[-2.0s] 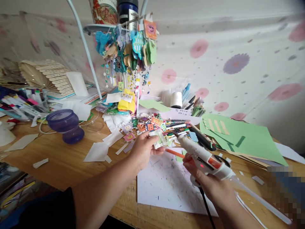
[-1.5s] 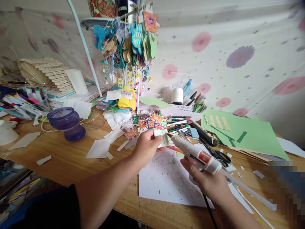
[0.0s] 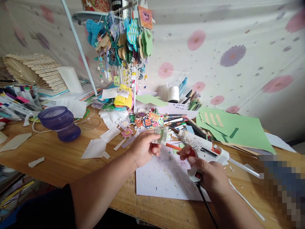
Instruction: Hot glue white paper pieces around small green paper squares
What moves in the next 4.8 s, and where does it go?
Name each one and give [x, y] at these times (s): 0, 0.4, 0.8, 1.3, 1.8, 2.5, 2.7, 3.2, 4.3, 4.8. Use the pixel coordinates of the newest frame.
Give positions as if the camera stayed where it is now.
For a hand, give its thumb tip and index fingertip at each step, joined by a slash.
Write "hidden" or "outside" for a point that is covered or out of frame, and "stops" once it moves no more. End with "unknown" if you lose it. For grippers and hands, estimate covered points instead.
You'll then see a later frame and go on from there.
white hot glue gun: [201, 150] [198, 149] [195, 149] [193, 149] [192, 152] [194, 149] [193, 151] [199, 150] [198, 151] [200, 150]
left hand: [162, 135]/[157, 140] [163, 136]/[157, 141] [162, 136]/[154, 139] [162, 136]/[152, 138] [161, 136]/[149, 139] [162, 137]/[155, 141] [162, 136]/[155, 141] [159, 137]/[157, 142] [153, 133]/[154, 141] [160, 134]/[153, 139]

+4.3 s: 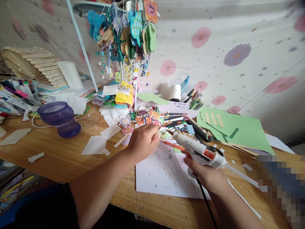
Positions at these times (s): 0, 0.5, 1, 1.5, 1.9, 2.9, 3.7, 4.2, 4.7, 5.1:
left hand: [155, 131]/[155, 139] [161, 132]/[154, 137] [163, 133]/[157, 137] [163, 134]/[159, 138] [165, 134]/[158, 138] [161, 123]/[156, 135] [162, 125]/[158, 137] [159, 123]/[154, 135] [160, 123]/[155, 133] [154, 123]/[153, 134]

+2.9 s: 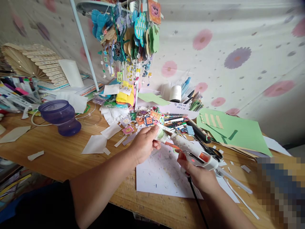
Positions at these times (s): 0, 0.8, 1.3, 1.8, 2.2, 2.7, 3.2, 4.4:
white hot glue gun: hidden [196, 149] [198, 150] [196, 152] [195, 154] [192, 156] [188, 158] [193, 154]
left hand: [162, 124]/[157, 135] [164, 125]/[159, 137] [161, 123]/[155, 135] [161, 123]/[156, 133] [155, 123]/[154, 134] [159, 127]/[150, 137] [159, 128]/[152, 138] [158, 124]/[159, 129]

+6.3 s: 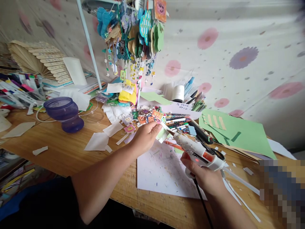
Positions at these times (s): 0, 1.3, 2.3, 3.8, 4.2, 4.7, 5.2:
small green and white paper square: [163, 133] [163, 135] [164, 134] [161, 144] stops
left hand: [163, 125]/[156, 134] [158, 134]/[153, 138] [158, 135]/[154, 139] [160, 142]/[155, 143] [162, 141]/[157, 143] [163, 140]/[157, 141] [163, 138]/[157, 140]
right hand: [182, 156]/[185, 160] [180, 158]/[185, 162] [181, 156]/[186, 162] [191, 163]/[190, 164] [191, 164]/[193, 166] [190, 163]/[188, 160] [188, 164]/[191, 163]

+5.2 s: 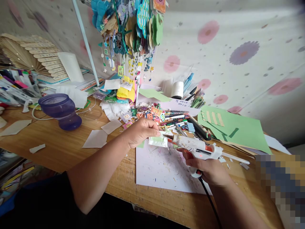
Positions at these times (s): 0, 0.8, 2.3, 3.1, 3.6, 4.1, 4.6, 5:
small green and white paper square: [159, 139] [157, 135] [159, 138] [159, 137] [158, 135] [159, 136] [159, 132] [160, 130]
left hand: [161, 135]/[155, 136] [159, 131]/[153, 132] [162, 134]/[154, 135] [161, 132]/[152, 135] [159, 130]/[152, 134] [158, 131]/[151, 135] [157, 128]/[150, 133] [156, 128]/[151, 134]
right hand: [186, 160]/[189, 159] [185, 161]/[186, 161] [184, 159]/[187, 161] [184, 158]/[188, 160] [183, 160]/[186, 162] [181, 155]/[184, 158] [181, 156]/[184, 160] [180, 154]/[181, 155]

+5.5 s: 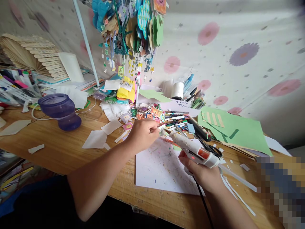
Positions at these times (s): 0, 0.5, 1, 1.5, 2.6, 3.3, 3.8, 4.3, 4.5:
white hot glue gun: [194, 149] [193, 149] [192, 148] [191, 149] [190, 151] [188, 150] [188, 151] stops
left hand: [156, 129]/[151, 136] [156, 130]/[151, 136] [158, 130]/[152, 136] [160, 130]/[157, 135] [159, 127]/[156, 131] [159, 129]/[156, 133] stops
right hand: [180, 156]/[183, 159] [180, 156]/[183, 159] [179, 156]/[183, 159] [179, 156]/[183, 159] [180, 156]/[183, 161] [181, 157]/[184, 162] [181, 157]/[188, 163] [180, 156]/[184, 161] [181, 156]/[185, 161]

